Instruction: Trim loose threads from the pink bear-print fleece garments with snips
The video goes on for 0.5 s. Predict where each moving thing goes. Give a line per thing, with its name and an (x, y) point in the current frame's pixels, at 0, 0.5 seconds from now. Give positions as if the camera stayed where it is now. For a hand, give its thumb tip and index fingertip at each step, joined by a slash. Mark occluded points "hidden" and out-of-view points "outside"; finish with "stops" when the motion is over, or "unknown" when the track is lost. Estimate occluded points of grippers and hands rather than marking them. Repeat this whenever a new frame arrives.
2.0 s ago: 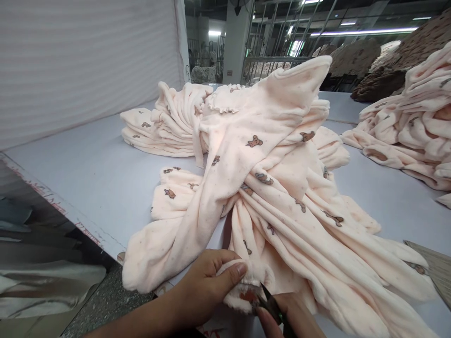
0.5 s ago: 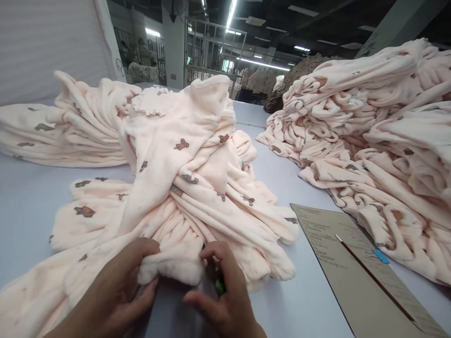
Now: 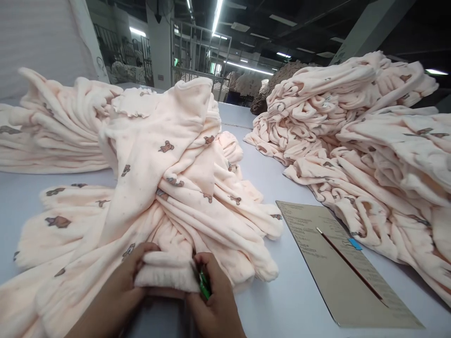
green-handled thread snips: (202, 281) (192, 291)
right hand: (192, 296)/(193, 272) (180, 305)/(177, 275)

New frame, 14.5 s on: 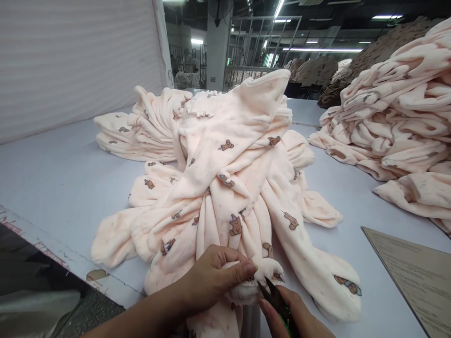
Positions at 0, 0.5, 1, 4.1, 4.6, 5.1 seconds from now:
green-handled thread snips: hidden hidden (340, 293) hidden hidden (332, 270)
pink bear-print fleece garment: (255, 255) (255, 257) (257, 253) (241, 236) stops
pink bear-print fleece garment: (310, 258) (310, 258) (309, 255) (253, 260) (253, 261) (264, 256)
left hand: (258, 262)/(254, 285) (254, 255)/(251, 287) (237, 303)/(248, 319) (254, 255)/(232, 290) (258, 261)/(234, 291) (258, 286)/(259, 291)

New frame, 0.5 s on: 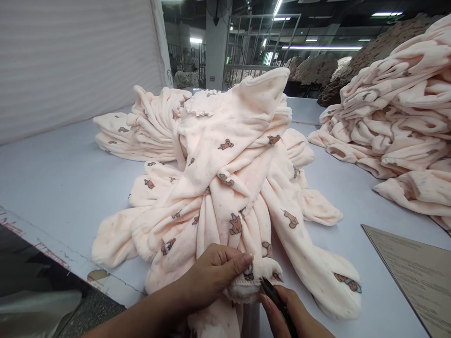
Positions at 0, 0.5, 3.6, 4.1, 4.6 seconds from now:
green-handled thread snips: hidden (340, 291) hidden hidden (332, 268)
pink bear-print fleece garment: (255, 255) (257, 251) (241, 235) stops
pink bear-print fleece garment: (310, 256) (308, 253) (253, 259) (253, 259) (264, 254)
left hand: (254, 254)/(251, 286) (237, 302)/(248, 317) (254, 254)/(232, 289) (258, 260)/(234, 290) (258, 285)/(259, 290)

